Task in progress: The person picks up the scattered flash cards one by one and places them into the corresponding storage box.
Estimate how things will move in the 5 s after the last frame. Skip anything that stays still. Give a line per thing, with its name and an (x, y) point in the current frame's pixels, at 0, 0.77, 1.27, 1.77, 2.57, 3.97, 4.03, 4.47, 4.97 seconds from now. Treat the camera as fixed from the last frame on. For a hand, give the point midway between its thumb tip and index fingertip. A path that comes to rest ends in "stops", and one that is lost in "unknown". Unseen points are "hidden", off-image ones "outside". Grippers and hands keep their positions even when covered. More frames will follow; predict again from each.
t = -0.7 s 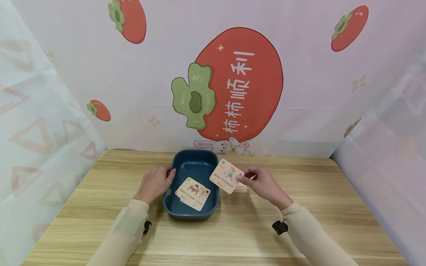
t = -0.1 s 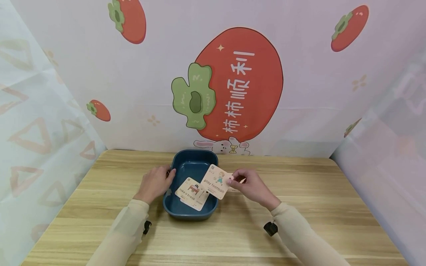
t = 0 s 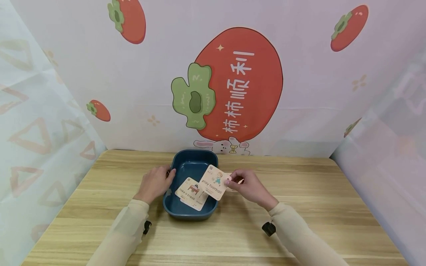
play football flash card: (214, 182) (205, 190) (203, 192) (201, 192) (197, 198) stops
right hand: (226, 185) (215, 191) (213, 191) (213, 190) (216, 189) (241, 182) stops

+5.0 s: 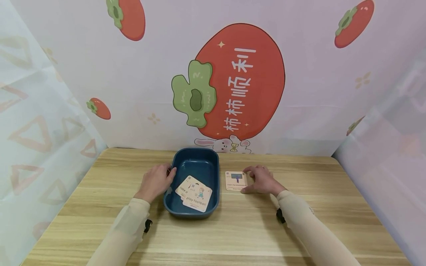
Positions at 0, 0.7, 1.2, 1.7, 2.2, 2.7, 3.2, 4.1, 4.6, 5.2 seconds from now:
blackboard picture flash card: (236, 181) (237, 182) (237, 183) (237, 184) (237, 185) (238, 184) (238, 181) (223, 172) (213, 180) (203, 189)
right hand: (243, 183) (245, 183) (248, 181) (249, 181) (249, 182) (250, 184) (250, 181) (236, 174) (224, 181) (214, 188)

